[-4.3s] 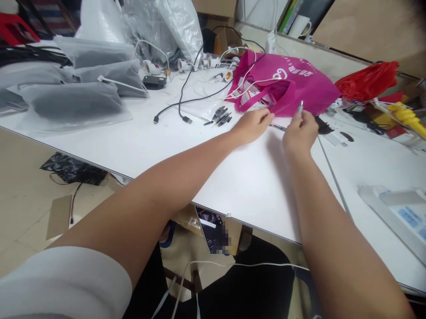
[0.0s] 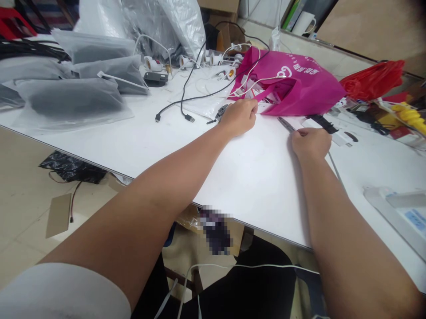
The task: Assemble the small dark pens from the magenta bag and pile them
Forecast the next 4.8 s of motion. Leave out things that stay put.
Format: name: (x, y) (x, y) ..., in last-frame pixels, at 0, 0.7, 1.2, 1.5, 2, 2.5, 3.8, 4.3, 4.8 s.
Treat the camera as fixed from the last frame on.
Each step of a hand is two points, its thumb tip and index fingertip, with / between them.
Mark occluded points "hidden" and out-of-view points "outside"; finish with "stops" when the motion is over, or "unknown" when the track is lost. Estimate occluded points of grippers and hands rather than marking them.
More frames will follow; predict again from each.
slim dark pen barrel: hidden hidden hidden hidden hidden hidden (259, 128) (270, 130) hidden
left hand: (247, 114)/(256, 115) (247, 113)/(256, 115) (249, 113)/(258, 116) (248, 114)/(256, 116) (248, 115)/(256, 117) (226, 96)/(233, 99) (251, 128)/(250, 126) (266, 119)/(270, 117) (277, 114)/(280, 118)
right hand: (297, 134)/(295, 132) (299, 139)/(294, 133) (301, 137)/(299, 135) (301, 137)/(297, 136) (300, 136)/(297, 135) (305, 126)/(305, 122) (260, 133)/(254, 127) (270, 107)/(265, 120) unknown

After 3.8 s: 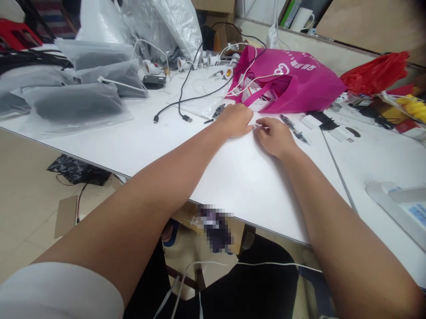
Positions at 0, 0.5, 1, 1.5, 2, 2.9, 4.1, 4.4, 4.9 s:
slim dark pen barrel: (257, 126) (267, 128) hidden hidden hidden hidden hidden hidden hidden
left hand: (249, 126)/(248, 125) (263, 117)/(268, 114) (274, 112)/(277, 115) (251, 102)/(249, 109) (236, 101)/(240, 107) (232, 117)/(237, 121) (238, 116)/(240, 116) (241, 114)/(243, 114) (266, 114)/(270, 114)
right hand: (258, 130)/(253, 125) (267, 104)/(263, 117) unknown

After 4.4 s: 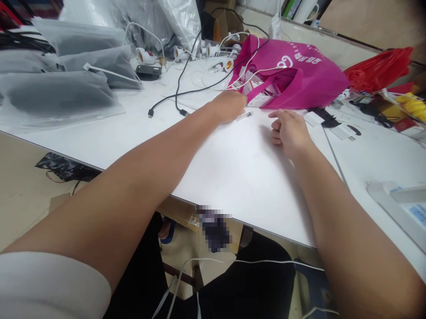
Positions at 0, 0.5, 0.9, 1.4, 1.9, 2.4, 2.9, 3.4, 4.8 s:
slim dark pen barrel: hidden hidden hidden hidden (281, 110) (281, 109) (273, 126) (271, 129) (275, 125)
left hand: (241, 109)/(243, 109) (267, 110)/(272, 109) (276, 107)/(279, 110) (290, 91)/(292, 95) (289, 104)/(294, 87) (289, 97)/(292, 89) (289, 99)/(287, 98) (290, 96)/(284, 106) (263, 96)/(256, 105)
right hand: (269, 110)/(273, 117) (267, 103)/(276, 114) (268, 101)/(282, 114) (277, 94)/(283, 106) (277, 86)/(279, 106) (277, 93)/(285, 111) (269, 105)/(281, 111) (270, 104)/(280, 109) (271, 99)/(280, 106)

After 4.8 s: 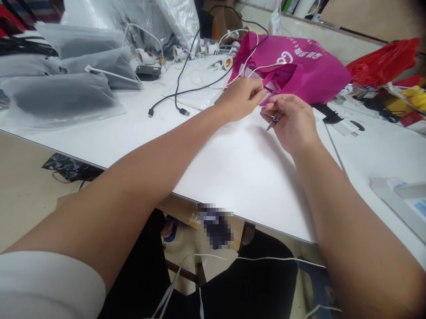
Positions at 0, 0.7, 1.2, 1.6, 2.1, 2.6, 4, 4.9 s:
left hand: (263, 92)/(255, 102) (347, 174)/(320, 185) (210, 236)/(203, 225) (215, 244)/(207, 212) (213, 228)/(207, 210) (210, 227)/(207, 209) (267, 70)/(238, 101) (222, 104)/(222, 108)
right hand: (270, 95)/(280, 103) (274, 97)/(276, 104) (275, 95)/(282, 101) (274, 95)/(282, 104) (274, 95)/(281, 103) (274, 92)/(278, 104) (282, 90)/(282, 100) (275, 96)/(277, 106)

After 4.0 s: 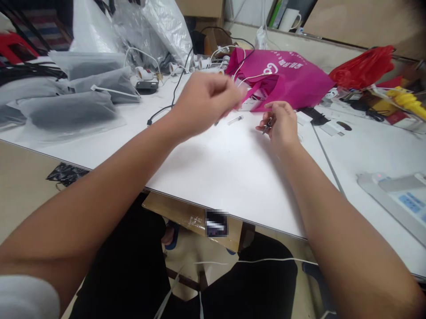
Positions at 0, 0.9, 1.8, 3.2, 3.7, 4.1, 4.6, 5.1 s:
slim dark pen barrel: (268, 127) (265, 130) (265, 131) (263, 134) (263, 134) (263, 134) (262, 135) (267, 133)
short dark pen tip section: hidden hidden hidden hidden hidden (234, 122) (244, 123) (251, 123)
left hand: (245, 84)/(223, 111) (216, 112)/(216, 115) (216, 114)/(216, 116) (216, 124)/(216, 118) (218, 118)/(216, 113) (244, 118)/(244, 114) (258, 119)/(249, 117) (267, 116)/(260, 112)
right hand: (268, 98)/(268, 106) (262, 103)/(264, 112) (261, 104)/(264, 113) (260, 113)/(260, 115) (258, 110)/(260, 115) (252, 91)/(261, 112) (253, 88)/(260, 107) (257, 87)/(265, 107)

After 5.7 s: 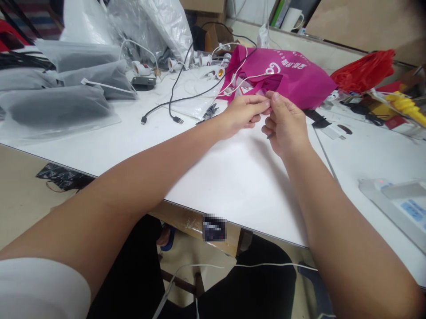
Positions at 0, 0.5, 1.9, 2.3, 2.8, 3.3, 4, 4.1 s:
slim dark pen barrel: (270, 135) (272, 135) hidden (260, 124) (265, 124) (265, 123) (270, 121) (271, 121)
short dark pen tip section: hidden hidden (247, 87) (257, 93) (267, 91) (268, 90) (275, 87) (276, 87)
left hand: (273, 102)/(269, 108) (272, 97)/(266, 108) (247, 69)/(251, 69) (259, 77)/(262, 83) (271, 88)/(270, 94) (271, 90)/(271, 96) unknown
right hand: (266, 89)/(268, 96) (266, 94)/(275, 106) (235, 101)/(248, 123) (245, 91)/(257, 118) (259, 82)/(261, 115) (260, 82)/(260, 115) (258, 85)/(263, 116) (262, 84)/(263, 115)

